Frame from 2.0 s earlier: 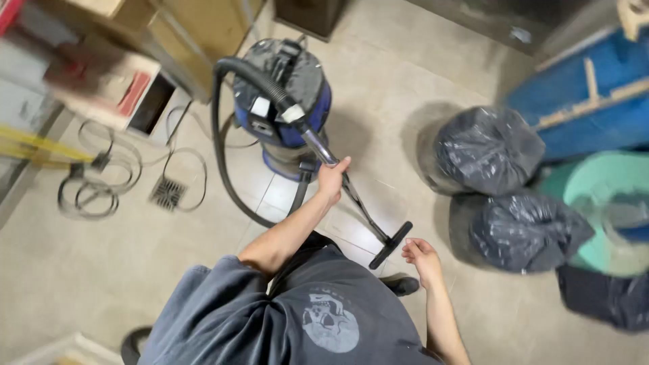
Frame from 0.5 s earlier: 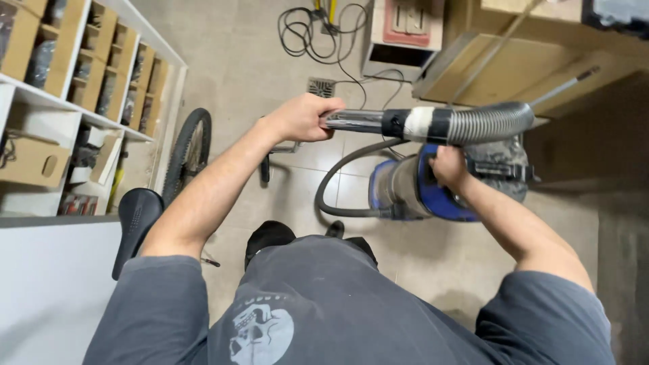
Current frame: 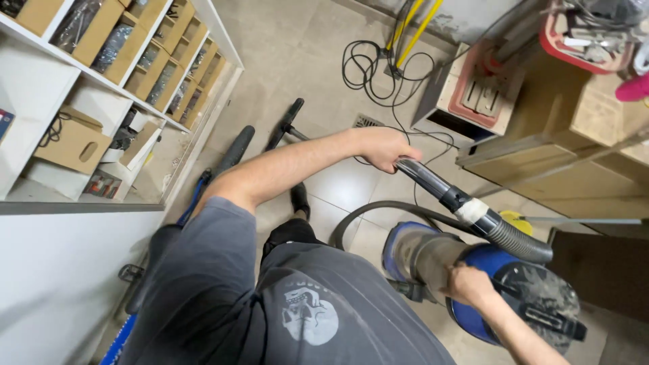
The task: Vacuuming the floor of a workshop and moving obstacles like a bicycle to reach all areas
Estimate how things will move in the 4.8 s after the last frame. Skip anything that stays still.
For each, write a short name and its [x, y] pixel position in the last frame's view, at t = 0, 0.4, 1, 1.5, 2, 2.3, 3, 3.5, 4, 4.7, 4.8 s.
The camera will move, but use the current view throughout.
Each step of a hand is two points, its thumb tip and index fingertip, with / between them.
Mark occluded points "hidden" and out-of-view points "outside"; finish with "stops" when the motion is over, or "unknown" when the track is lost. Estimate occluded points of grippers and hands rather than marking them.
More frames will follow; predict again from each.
blue and grey vacuum cleaner canister: [477, 284] [461, 279] stops
metal vacuum wand with hose: [401, 162] [346, 100] outside outside outside outside outside outside outside outside outside
black vacuum floor nozzle: [286, 123] [273, 25] outside outside outside outside outside outside outside outside outside
left hand: [391, 167]/[416, 163] [353, 118]/[367, 120] [337, 17]/[341, 6] outside outside outside outside outside outside outside outside
right hand: [440, 291]/[446, 270] [363, 144]/[377, 133] [342, 18]/[353, 21] outside outside outside outside outside outside outside outside

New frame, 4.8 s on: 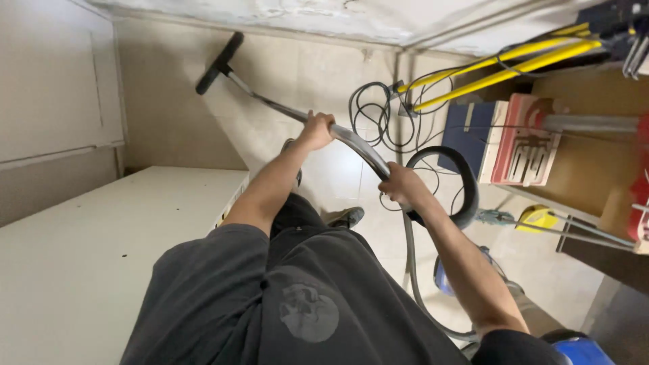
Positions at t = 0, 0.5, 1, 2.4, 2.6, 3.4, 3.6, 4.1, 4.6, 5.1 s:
metal vacuum wand with hose: [319, 125] [415, 178] [432, 178] [429, 236] [427, 205] [418, 186] [414, 196] [423, 170] [442, 192] [440, 186]
black vacuum floor nozzle: [220, 63] [366, 93] [419, 71] [411, 134] [416, 97] [401, 83] [388, 99] [375, 88] [413, 87] [432, 84]
left hand: [335, 132]/[335, 126] [412, 183]/[414, 178] [428, 182]/[426, 185] [418, 239]/[424, 244] [420, 210]/[423, 212] [410, 192]/[415, 191] [404, 201]/[411, 198] [417, 174]/[422, 171] [431, 201]/[438, 202] [433, 193]/[436, 194]
right hand: [383, 187]/[386, 176] [451, 259]/[455, 257] [446, 261]/[447, 260] [458, 329]/[457, 322] [449, 291]/[450, 286] [439, 266]/[438, 262] [444, 278]/[444, 273] [460, 249]/[459, 243] [465, 277]/[466, 275] [449, 264]/[450, 260]

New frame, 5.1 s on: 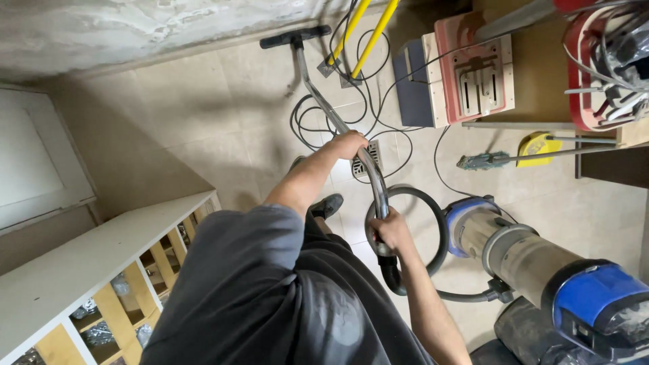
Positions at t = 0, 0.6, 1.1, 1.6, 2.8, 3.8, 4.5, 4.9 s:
metal vacuum wand with hose: [353, 142] [346, 193] [313, 157] [380, 220] [318, 182] [376, 242] [357, 265] [395, 282]
black vacuum floor nozzle: [295, 38] [274, 85] [231, 67] [309, 125] hidden [270, 200] [254, 250] [293, 273]
left hand: [358, 152]/[363, 152] [348, 201]/[357, 205] [321, 166]/[324, 159] [390, 228]/[395, 225] [330, 179]/[331, 179] [391, 239]/[392, 237] [368, 256]/[370, 252] [408, 273]/[410, 271]
right hand: [374, 221]/[378, 216] [374, 283]/[385, 282] [348, 228]/[354, 223] [422, 302]/[425, 297] [362, 250]/[363, 251] [439, 311]/[444, 309] [428, 311]/[431, 307] [479, 334]/[482, 329]

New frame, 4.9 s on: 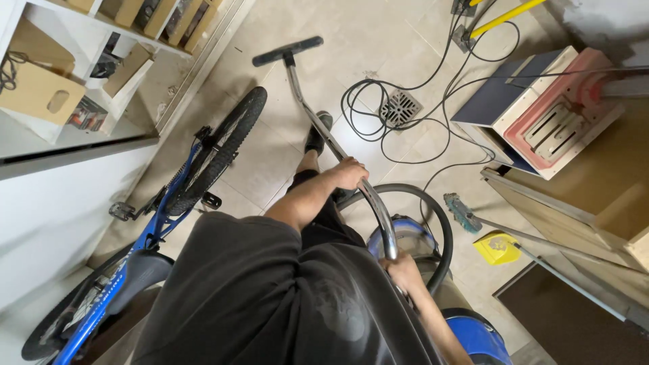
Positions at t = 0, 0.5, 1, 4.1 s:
metal vacuum wand with hose: [351, 170] [387, 219] [405, 102] outside
black vacuum floor nozzle: [288, 52] [316, 101] outside outside
left hand: [363, 181]/[364, 183] [392, 228]/[399, 232] [402, 117]/[405, 119] outside
right hand: [378, 265]/[383, 267] [424, 326]/[431, 329] [384, 179]/[392, 183] [639, 63]/[637, 115]

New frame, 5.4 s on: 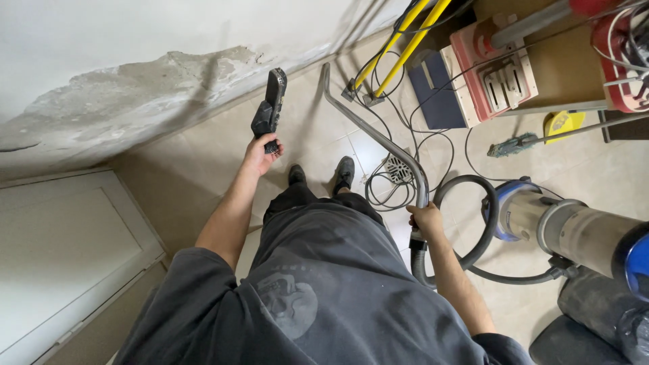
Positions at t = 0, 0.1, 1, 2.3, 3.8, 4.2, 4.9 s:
metal vacuum wand with hose: [385, 142] [386, 144] [343, 162] [456, 282] [509, 279] [509, 289] [520, 309]
black vacuum floor nozzle: [271, 106] [271, 107] [260, 116] [356, 185] [416, 286] [416, 305] [428, 314]
left hand: [277, 135]/[271, 135] [277, 135]/[271, 134] [263, 143]/[258, 141] [358, 211]/[348, 208] [429, 303]/[418, 302] [429, 321]/[419, 318] [440, 331]/[430, 327]
right hand: [408, 209]/[416, 210] [406, 210]/[414, 212] [375, 229]/[382, 227] [498, 360]/[500, 354] [558, 319]/[560, 314] [554, 333]/[558, 328] [576, 356]/[578, 349]

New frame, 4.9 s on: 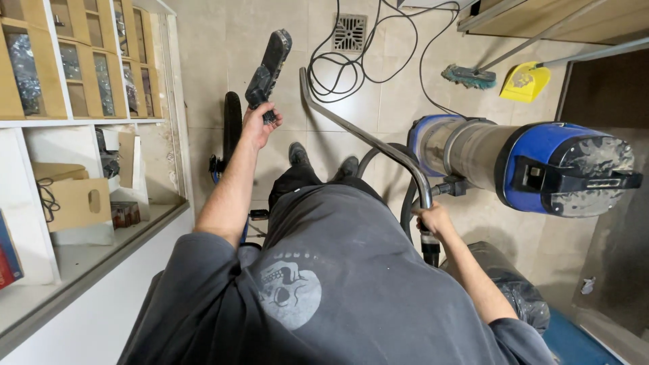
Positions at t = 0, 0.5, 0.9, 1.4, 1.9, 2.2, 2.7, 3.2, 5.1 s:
metal vacuum wand with hose: [380, 145] [390, 166] [392, 160] [386, 150] [370, 113] [377, 111] [402, 126] [374, 105] hidden
black vacuum floor nozzle: [269, 72] [282, 88] [280, 88] [279, 86] [268, 87] [268, 82] [276, 81] [269, 80] outside
left hand: [274, 103]/[267, 103] [288, 118]/[280, 118] [286, 118]/[277, 118] [285, 117]/[277, 117] [276, 117]/[267, 117] [276, 113]/[268, 113] [282, 111]/[275, 111] [277, 111]/[270, 112] outside
right hand: [411, 211]/[418, 210] [430, 243]/[440, 238] [428, 233]/[438, 227] [424, 218]/[430, 215] [397, 176]/[405, 175] [406, 170]/[413, 169] [433, 196]/[439, 193] [408, 162]/[409, 161] unknown

